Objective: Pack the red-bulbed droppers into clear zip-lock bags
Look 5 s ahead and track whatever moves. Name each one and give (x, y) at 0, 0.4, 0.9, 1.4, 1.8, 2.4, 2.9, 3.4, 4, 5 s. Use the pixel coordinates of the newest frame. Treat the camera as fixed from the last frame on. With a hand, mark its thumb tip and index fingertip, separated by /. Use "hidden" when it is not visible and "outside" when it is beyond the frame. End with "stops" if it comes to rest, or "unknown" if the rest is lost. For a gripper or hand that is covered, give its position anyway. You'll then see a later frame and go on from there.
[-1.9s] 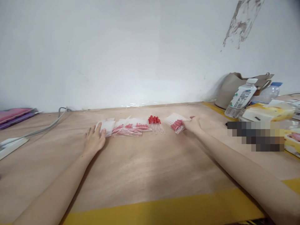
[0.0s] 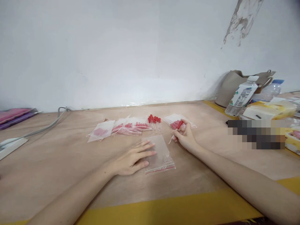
clear zip-lock bag: (157, 154) (152, 157) (148, 152) (147, 149) (148, 148) (150, 149) (156, 149) (155, 148) (158, 147) (158, 148)
red-bulbed dropper: (176, 132) (177, 131) (173, 136) (169, 138) (163, 145) (161, 147) (164, 151) (160, 153) stops
left hand: (148, 162)/(157, 153) (150, 163)/(156, 155) (153, 162)/(157, 150) (148, 153)/(153, 145) (150, 158)/(154, 145) (150, 156)/(154, 144) (151, 161)/(155, 148) (151, 161)/(156, 149) (150, 159)/(156, 150) (150, 158)/(157, 150)
right hand: (173, 131)/(180, 120) (177, 127)/(183, 122) (174, 131)/(178, 125) (171, 133)/(174, 131) (170, 145)/(173, 141) (168, 145)/(169, 142) (170, 147)/(173, 145) (168, 146)/(168, 152) (168, 143)/(171, 142) unknown

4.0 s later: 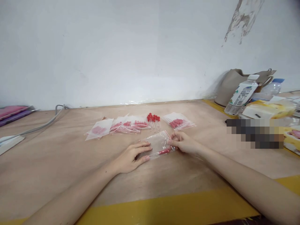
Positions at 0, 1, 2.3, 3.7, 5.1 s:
red-bulbed dropper: (159, 122) hidden (161, 148) (158, 151) (159, 151)
red-bulbed dropper: hidden hidden (158, 122) (163, 117) (160, 146)

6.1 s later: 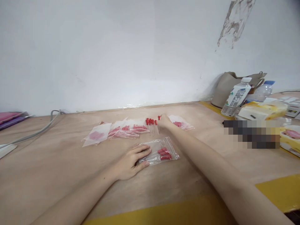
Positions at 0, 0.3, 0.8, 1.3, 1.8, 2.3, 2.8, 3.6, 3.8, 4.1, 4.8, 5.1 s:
red-bulbed dropper: (159, 122) (180, 127) (178, 134) (178, 135) (170, 145) (167, 147) (158, 147) (160, 148) (159, 149) (159, 149) hidden hidden
red-bulbed dropper: hidden (156, 126) (156, 126) (156, 126) (156, 126) (156, 126) (156, 126) (156, 126) (166, 124) (179, 122) (170, 139) (166, 143)
right hand: (157, 121)/(158, 115) (176, 127)/(181, 117) (176, 132)/(181, 128) (178, 133)/(181, 132) (172, 147)/(170, 145) (172, 147)/(171, 146) (168, 140)/(168, 145) (155, 126)/(155, 125) unknown

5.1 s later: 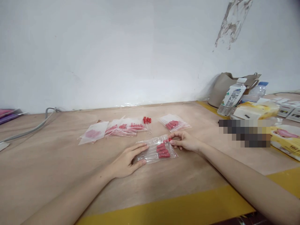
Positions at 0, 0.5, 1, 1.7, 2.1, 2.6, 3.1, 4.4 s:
clear zip-lock bag: (156, 149) (156, 149) (155, 150) (160, 131) (162, 123) stops
clear zip-lock bag: (93, 133) (93, 133) (93, 133) (95, 132) (95, 130) (110, 121) (160, 170) hidden
red-bulbed dropper: (163, 142) (157, 143) (155, 143) hidden hidden hidden hidden hidden
red-bulbed dropper: hidden (150, 125) (150, 125) (150, 125) (150, 125) (149, 124) (178, 133) (165, 148)
left hand: (145, 161)/(150, 147) (145, 161)/(150, 147) (145, 161)/(151, 148) (108, 132)/(106, 126) (97, 133)/(96, 133) (104, 131)/(106, 123) (144, 168)/(153, 154) unknown
right hand: (169, 142)/(167, 140) (163, 139)/(164, 141) (163, 143)/(163, 143) unknown

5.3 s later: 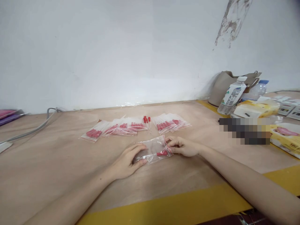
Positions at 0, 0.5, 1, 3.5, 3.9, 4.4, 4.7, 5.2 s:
red-bulbed dropper: (150, 123) (150, 123) (154, 119) (156, 151) (156, 151) (157, 152) (157, 152) hidden
red-bulbed dropper: hidden (148, 124) (148, 124) (153, 124) (178, 126) (176, 135) (170, 140) (161, 146)
left hand: (146, 159)/(149, 150) (144, 156)/(144, 159) (146, 160)/(149, 154) (146, 159)/(151, 150) (146, 160)/(152, 151) (146, 160)/(152, 151) (146, 160)/(152, 148) (147, 160)/(151, 147)
right hand: (168, 150)/(166, 154) (158, 122)/(156, 122) (156, 120)/(156, 114) (150, 124)/(150, 124) (174, 130)/(180, 118) (173, 134)/(180, 129) (175, 134)/(177, 132) (167, 146)/(164, 140)

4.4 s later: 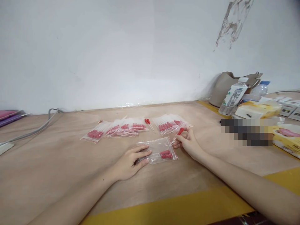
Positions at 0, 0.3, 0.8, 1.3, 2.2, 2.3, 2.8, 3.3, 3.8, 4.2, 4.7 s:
red-bulbed dropper: (178, 136) (171, 141) (162, 147) (157, 151) hidden hidden hidden hidden hidden hidden hidden
red-bulbed dropper: (150, 125) (150, 125) (150, 125) (150, 125) (154, 123) (155, 122) (178, 131) (168, 141) (159, 147) (156, 148) (156, 148)
red-bulbed dropper: (148, 124) (148, 124) (148, 124) (148, 124) (148, 124) (148, 124) (148, 124) (148, 124) (148, 124) (148, 124) (155, 121)
right hand: (174, 135)/(182, 129) (176, 134)/(178, 133) (169, 147)/(165, 141) (170, 145)/(166, 148) unknown

